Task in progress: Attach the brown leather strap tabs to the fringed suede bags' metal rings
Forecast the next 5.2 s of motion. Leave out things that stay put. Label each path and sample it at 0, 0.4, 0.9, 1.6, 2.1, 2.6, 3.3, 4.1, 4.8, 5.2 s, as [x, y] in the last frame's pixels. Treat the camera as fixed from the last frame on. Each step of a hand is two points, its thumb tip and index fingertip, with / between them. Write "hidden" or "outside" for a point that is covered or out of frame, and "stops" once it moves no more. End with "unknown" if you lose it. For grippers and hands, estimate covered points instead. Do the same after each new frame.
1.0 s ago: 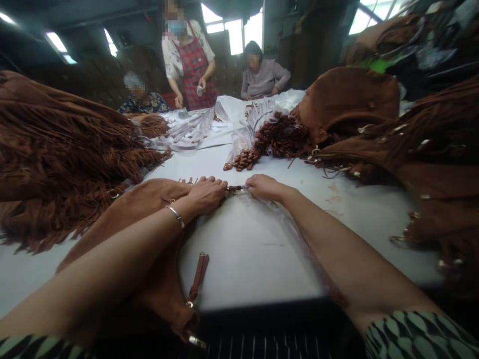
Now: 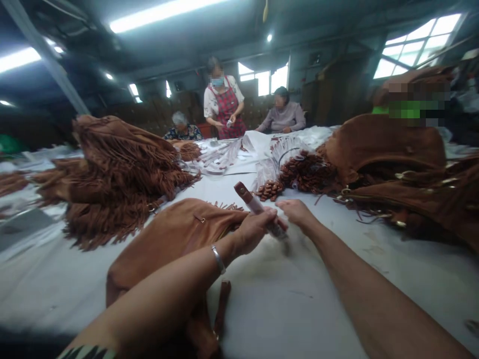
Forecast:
brown fringed suede bag: [172, 249] [172, 249] [165, 257] [181, 233] [184, 226] [181, 230] [180, 230] stops
plastic-wrapped brown leather strap: [273, 221] [269, 227] [262, 234] [267, 231] [257, 225] [254, 218] [257, 220] [263, 223] [254, 221] [253, 223]
left hand: [276, 208]/[277, 223] [292, 237]/[288, 248] [198, 350]/[212, 320] [222, 244]/[210, 243] [225, 239]/[215, 239] [240, 241]/[231, 238] [235, 243]/[229, 241] [229, 247]/[224, 246] [235, 269]/[227, 262] [233, 277]/[227, 270]
right hand: [268, 201]/[263, 205] [250, 208]/[250, 214] [220, 250]/[230, 260] [236, 225]/[239, 238] [235, 221]/[240, 231] [233, 228]/[239, 234] [239, 249]/[254, 261] [237, 248]/[248, 258] [234, 257]/[248, 265] [233, 264]/[246, 270]

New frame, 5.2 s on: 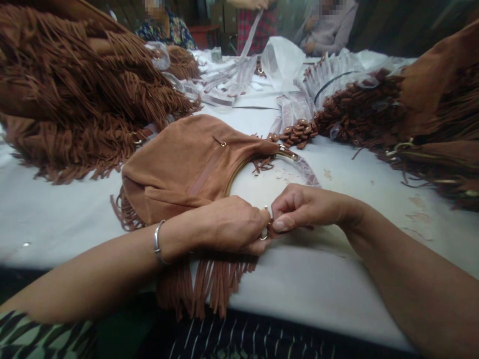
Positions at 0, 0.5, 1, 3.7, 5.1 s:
brown fringed suede bag: [182, 170] [180, 170] [178, 170] hidden [42, 10]
plastic-wrapped brown leather strap: [310, 177] [306, 178] [309, 183] hidden [156, 42]
right hand: [275, 229]/[288, 234] [263, 200]/[274, 213] [278, 228]/[280, 233] outside [257, 223]/[253, 212]

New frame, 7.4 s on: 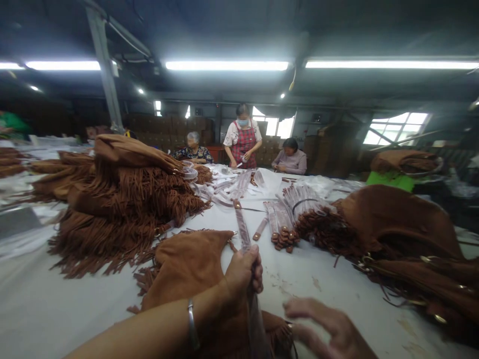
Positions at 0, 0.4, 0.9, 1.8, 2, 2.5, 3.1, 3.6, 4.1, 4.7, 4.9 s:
brown fringed suede bag: [187, 284] [187, 284] [187, 284] [183, 300] [183, 294] [180, 324] outside outside outside outside outside
plastic-wrapped brown leather strap: [251, 289] [293, 289] [329, 325] [311, 334] [299, 320] [283, 317] [294, 333] [288, 325] [278, 325] [283, 322] [288, 322]
left hand: [260, 241]/[257, 260] [312, 292]/[302, 301] [259, 239]/[252, 259] [239, 232]/[232, 232] [237, 235]/[230, 235] [236, 249]/[229, 244] [254, 287]/[249, 272] [261, 291]/[249, 277] [245, 286]/[248, 266] [241, 273]/[237, 265] [247, 291]/[244, 273]
right hand: [296, 287]/[285, 285] [266, 224]/[262, 235] [261, 253]/[258, 263] [238, 297]/[234, 291] [231, 301]/[236, 298] [255, 259]/[254, 271] [257, 258]/[256, 269] [256, 262]/[259, 274] [253, 261]/[253, 273] [257, 264]/[257, 272] [257, 267]/[258, 278]

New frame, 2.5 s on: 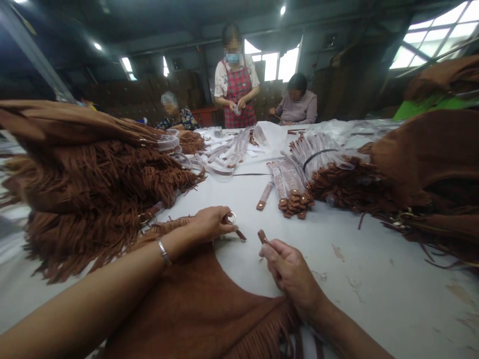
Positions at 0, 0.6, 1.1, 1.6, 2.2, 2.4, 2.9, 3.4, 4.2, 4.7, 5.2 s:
brown fringed suede bag: [191, 304] [199, 348] outside outside outside [208, 357] outside [214, 351] outside stops
plastic-wrapped brown leather strap: [307, 324] [324, 345] [316, 340] [301, 347] [309, 343] [317, 342] [338, 344] [335, 337] [326, 330] stops
left hand: [238, 228]/[229, 222] [263, 281]/[255, 259] [272, 286]/[256, 265] [250, 279]/[253, 252] [245, 260]/[239, 250] [255, 284]/[249, 260] [261, 279]/[267, 255] [260, 271]/[265, 251] [259, 275]/[259, 260] [259, 271]/[260, 255] [259, 276]/[257, 261]
right hand: [261, 245]/[262, 257] [264, 246]/[264, 256] [263, 252]/[268, 263] [258, 251]/[259, 265] [263, 255]/[266, 263] [264, 259]/[268, 270] [280, 238]/[273, 259] [273, 250]/[274, 265] [269, 251]/[274, 266] [269, 245]/[268, 260] [267, 250]/[275, 265]

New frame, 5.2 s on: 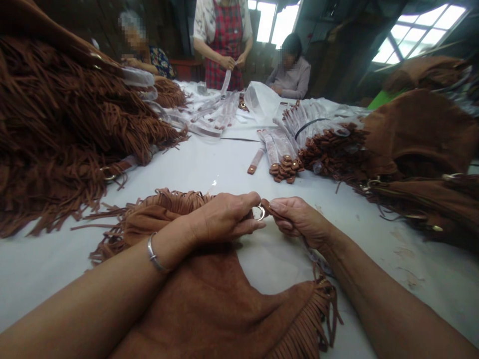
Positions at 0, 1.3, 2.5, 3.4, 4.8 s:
brown fringed suede bag: [206, 302] [210, 307] [214, 307] [219, 300] [253, 351]
plastic-wrapped brown leather strap: [322, 263] [323, 255] [324, 252] [325, 254] [334, 240]
left hand: [262, 225]/[259, 212] [262, 234]/[263, 216] [260, 232]/[261, 218] [262, 230]/[251, 219] [255, 207]/[250, 197]
right hand: [269, 201]/[274, 217] [273, 209]/[275, 226] [274, 213]/[273, 228] [276, 211]/[285, 222] [323, 195]/[315, 206]

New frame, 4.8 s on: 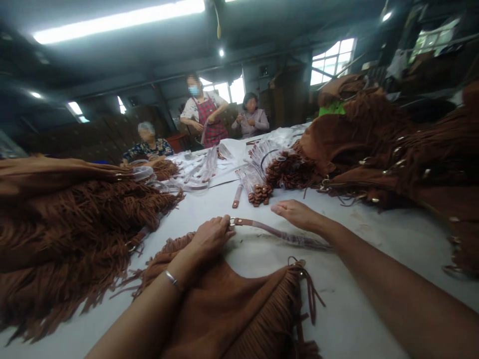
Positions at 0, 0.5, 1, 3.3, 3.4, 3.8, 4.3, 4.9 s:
brown fringed suede bag: [217, 304] [238, 299] [222, 291] [222, 291] [222, 291] [222, 291] [234, 306] [231, 317]
plastic-wrapped brown leather strap: [290, 237] [298, 235] [297, 227] [256, 210] [258, 211] [282, 223] [281, 225] [288, 233]
left hand: [232, 233]/[228, 227] [246, 226]/[246, 207] [254, 223]/[253, 215] [262, 226]/[269, 237] [259, 218]/[271, 231] [289, 236]/[282, 235] [320, 278]/[310, 279] [299, 279]/[277, 261]
right hand: [269, 209]/[273, 217] [312, 239]/[307, 237] [320, 231]/[320, 237] [259, 263]/[250, 264] [260, 262]/[252, 261] [284, 209]/[287, 214] [278, 219]/[283, 224] [285, 218]/[286, 225]

